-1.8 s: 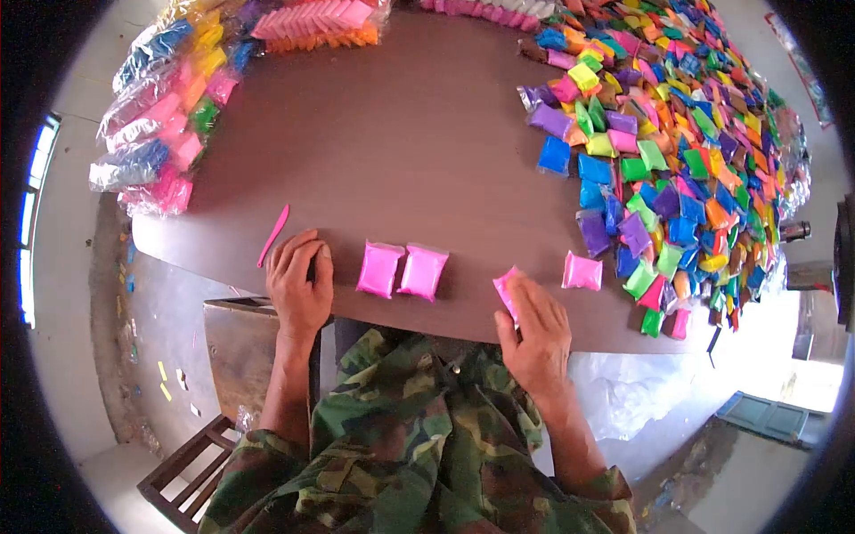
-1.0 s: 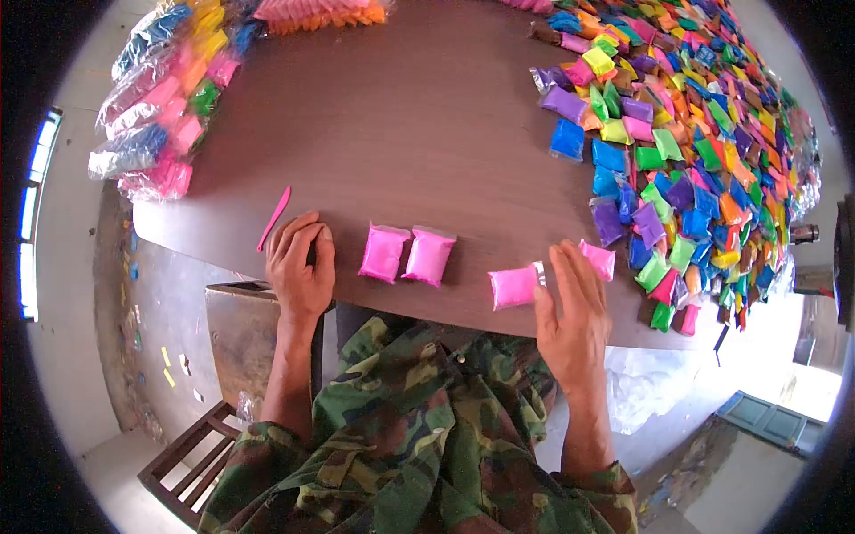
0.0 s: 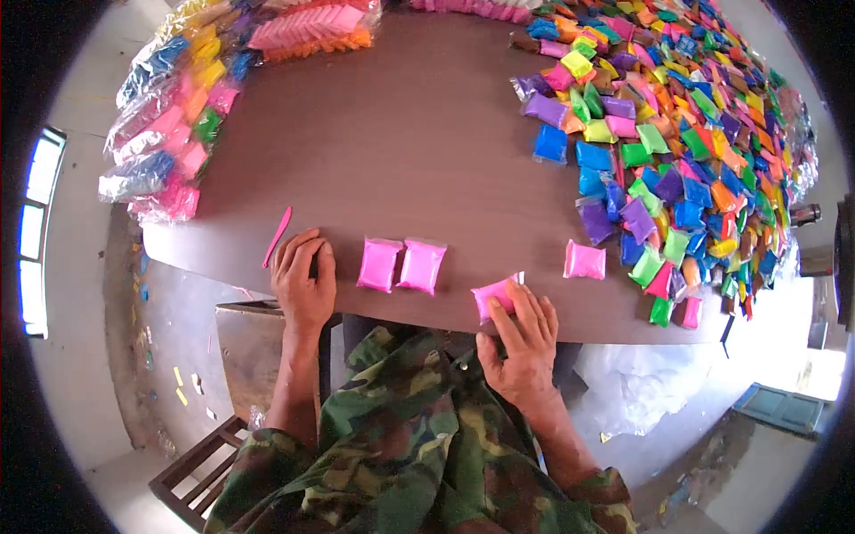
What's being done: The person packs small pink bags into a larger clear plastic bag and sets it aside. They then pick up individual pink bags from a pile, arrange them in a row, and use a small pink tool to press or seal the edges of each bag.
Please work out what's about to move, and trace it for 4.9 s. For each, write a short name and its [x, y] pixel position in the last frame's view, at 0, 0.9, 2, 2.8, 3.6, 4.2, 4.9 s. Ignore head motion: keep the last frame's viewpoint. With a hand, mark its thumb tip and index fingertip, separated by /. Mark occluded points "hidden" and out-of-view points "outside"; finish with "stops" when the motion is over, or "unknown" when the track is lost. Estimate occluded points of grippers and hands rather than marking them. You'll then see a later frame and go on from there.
small pink plastic tool: [277, 236] [277, 236] [277, 236] [277, 236] [287, 231] [351, 257] hidden
small pink bag: [379, 264] [379, 264] [386, 249] [379, 254] [372, 254] [379, 255] [378, 259]
small pink bag: [421, 266] [421, 266] [421, 266] [414, 260] [419, 249] stops
small pink bag: [497, 298] [491, 296] [455, 273] [460, 268] [467, 272] stops
left hand: [324, 248]/[320, 240] [324, 249]/[320, 241] [389, 276]/[385, 250] [385, 290]/[369, 262] [277, 242]/[272, 240] [337, 270]/[340, 254] [364, 248]/[378, 233]
right hand: [482, 336]/[493, 301] [470, 336]/[482, 304] [450, 306]/[446, 277] [412, 306]/[407, 279] [387, 289]/[377, 267] [397, 293]/[382, 268] [399, 295]/[385, 269]

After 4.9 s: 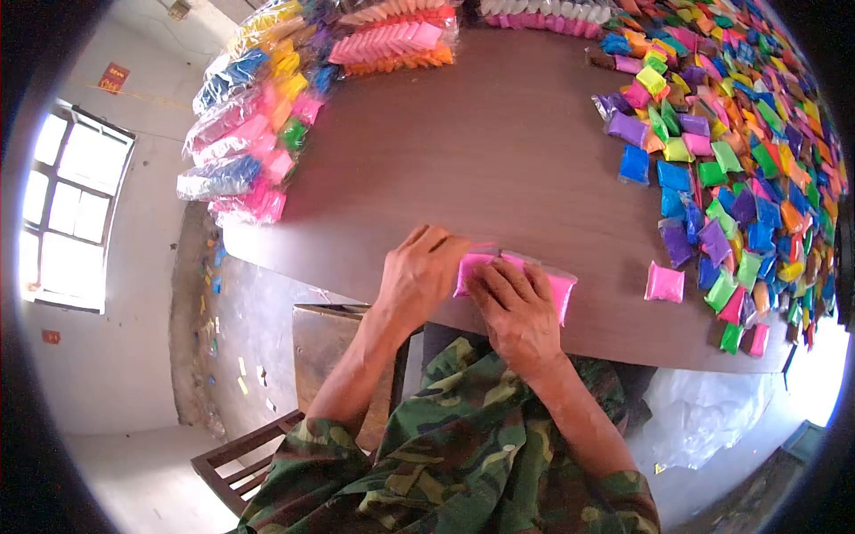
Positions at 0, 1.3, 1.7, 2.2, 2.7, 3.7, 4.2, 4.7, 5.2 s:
small pink plastic tool: hidden [417, 280] hidden hidden hidden [533, 271] [515, 319] [523, 316] [507, 303]
small pink bag: [472, 272] [472, 267] [467, 268] [462, 247] stops
small pink bag: [558, 292] [560, 293] [555, 286] [549, 277] [550, 277] [547, 290] [545, 293] [544, 291] [545, 286]
left hand: [456, 261]/[470, 247] [416, 295]/[413, 290] [464, 300]/[463, 290] [491, 272]/[491, 266] [488, 269]/[494, 261] [521, 287]/[518, 283] [513, 328]/[508, 321] [508, 327]/[506, 322] [498, 321]/[494, 317]
right hand: [487, 309]/[476, 283] [476, 302]/[476, 279] [506, 316]/[503, 290] [514, 312]/[510, 290] [516, 311]/[512, 289] [542, 318]/[553, 295] [549, 315]/[555, 295] [547, 309]/[553, 295] [551, 301]/[558, 290]

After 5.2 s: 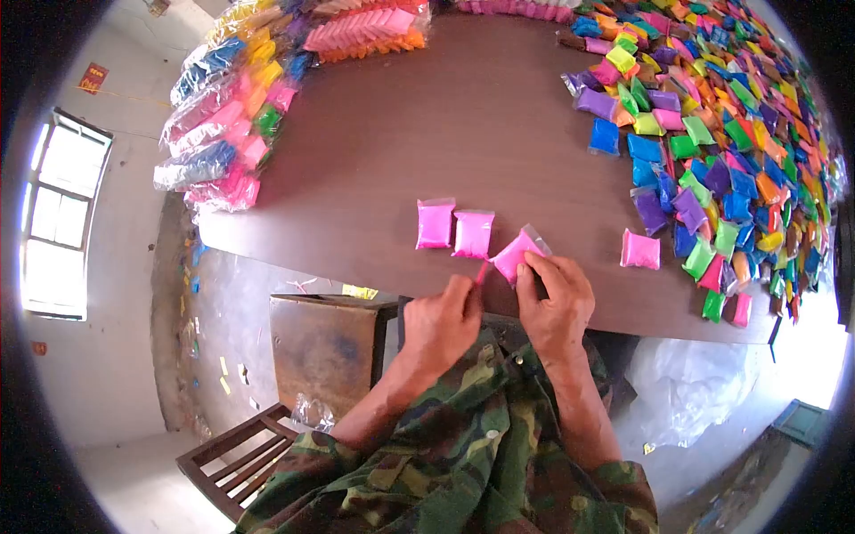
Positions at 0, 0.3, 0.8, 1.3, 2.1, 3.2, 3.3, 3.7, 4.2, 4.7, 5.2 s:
small pink plastic tool: [481, 274] [497, 279] [438, 255] [447, 260] [437, 267] [469, 287] [472, 281] [448, 271] [370, 230] [359, 217] [356, 216]
small pink bag: [473, 234] [473, 234] [473, 234] [471, 231] [475, 238] [493, 286] [492, 288] [491, 294] [475, 241] [473, 222] [472, 219]
small pink bag: [518, 255] [519, 253] [522, 237] stops
left hand: [473, 293]/[469, 288] [483, 296]/[478, 292] [431, 273]/[425, 267] [441, 276]/[436, 272] [429, 284]/[427, 281] [461, 309]/[453, 308] [463, 309]/[457, 307] [444, 301]/[438, 297] [369, 245]/[366, 244] [359, 229]/[357, 227] [357, 227]/[352, 227]
right hand: [525, 268]/[532, 257] [523, 267]/[530, 256] [527, 254]/[528, 239] [468, 255]/[472, 245] [473, 249]/[481, 234] [488, 292]/[494, 281] [487, 294]/[493, 283] [484, 302]/[493, 290] [460, 244]/[462, 208] [467, 210]/[468, 181] [473, 266]/[471, 223]

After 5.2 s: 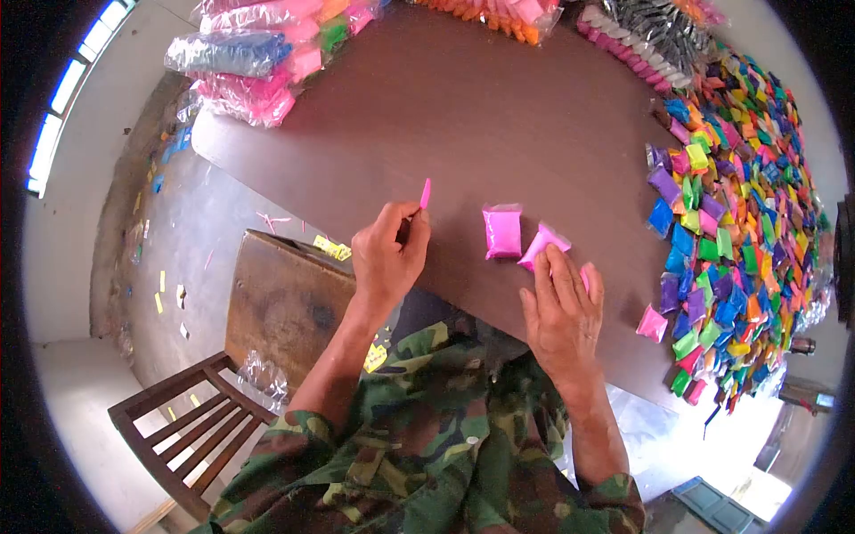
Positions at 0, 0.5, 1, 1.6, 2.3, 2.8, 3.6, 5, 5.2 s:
small pink bag: [585, 279] [585, 279] [585, 279] [585, 279] [577, 284] [563, 269] [557, 266] stops
small light pink bag: [652, 323] [652, 323] [652, 323] [652, 323] [652, 323] [652, 323] [652, 323] [613, 307] [613, 308]
right hand: [526, 294]/[544, 255] [520, 294]/[542, 260] [493, 296]/[514, 248] [468, 280]/[496, 234] [547, 331]/[577, 302] [555, 311]/[572, 284] [548, 309]/[573, 276] [592, 345]/[620, 317] [587, 350]/[616, 319]

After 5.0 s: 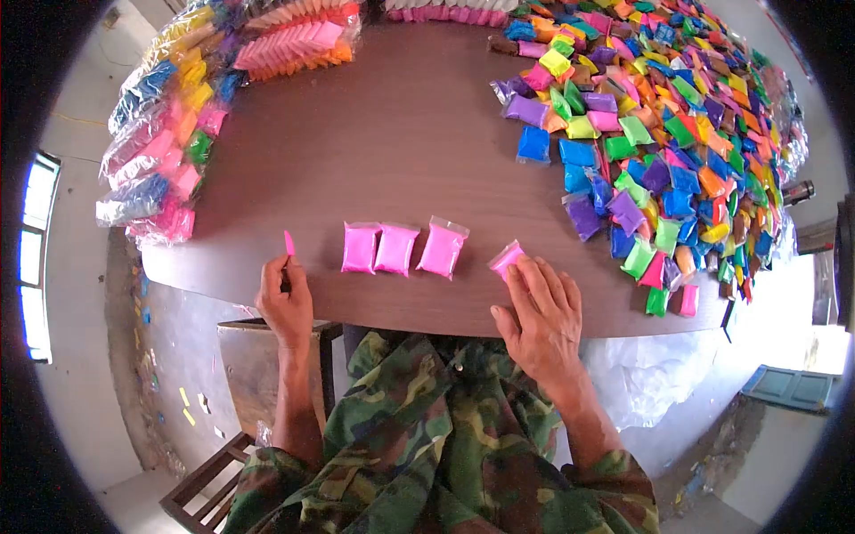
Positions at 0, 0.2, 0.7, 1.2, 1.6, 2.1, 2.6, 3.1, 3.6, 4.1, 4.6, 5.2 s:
small light pink bag: [509, 262] [508, 263] [510, 263] [522, 271] [520, 269] [523, 270] [521, 267] [467, 253] [446, 251] stops
right hand: [500, 310]/[515, 268] [496, 316]/[511, 274] [501, 311]/[515, 268] [512, 323]/[525, 280] [514, 317]/[515, 285] [523, 318]/[525, 282] [510, 320]/[521, 273] [462, 305]/[465, 256] [446, 300]/[447, 249] [426, 283]/[419, 230] [424, 293]/[420, 240] [417, 291]/[421, 260]

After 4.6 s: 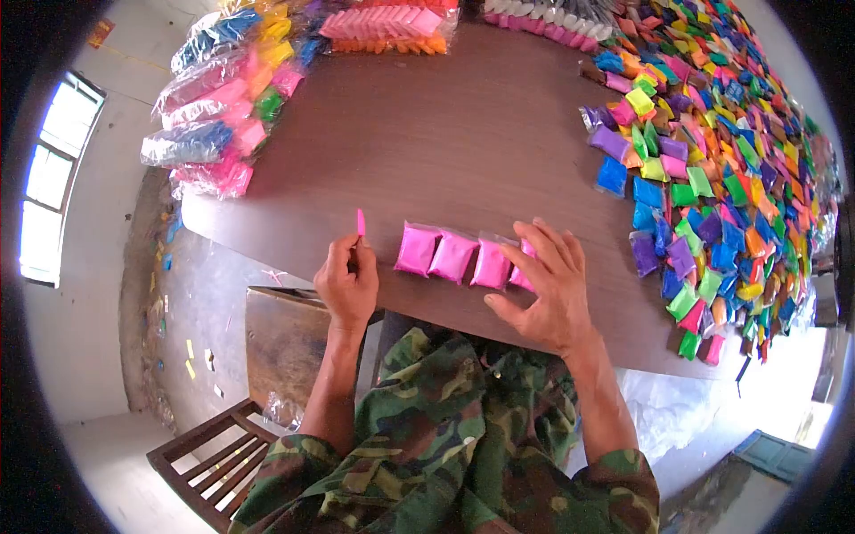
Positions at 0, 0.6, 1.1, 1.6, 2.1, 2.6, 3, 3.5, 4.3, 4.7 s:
small pink bag: [453, 256] [453, 256] [453, 256] [453, 256] [461, 255] [542, 214] [581, 209] [585, 254] [563, 268] [541, 265]
small pink bag: [492, 263] [496, 264] [557, 240] [512, 245] [505, 254] [497, 262] stops
right hand: [494, 299]/[505, 247] [487, 296]/[501, 266] [582, 247]/[565, 258] [508, 274]/[518, 262] [447, 286]/[451, 263] [552, 224]/[537, 222] [599, 223]/[587, 214] [589, 268]/[595, 256] [571, 286]/[584, 268] [550, 289]/[564, 259]

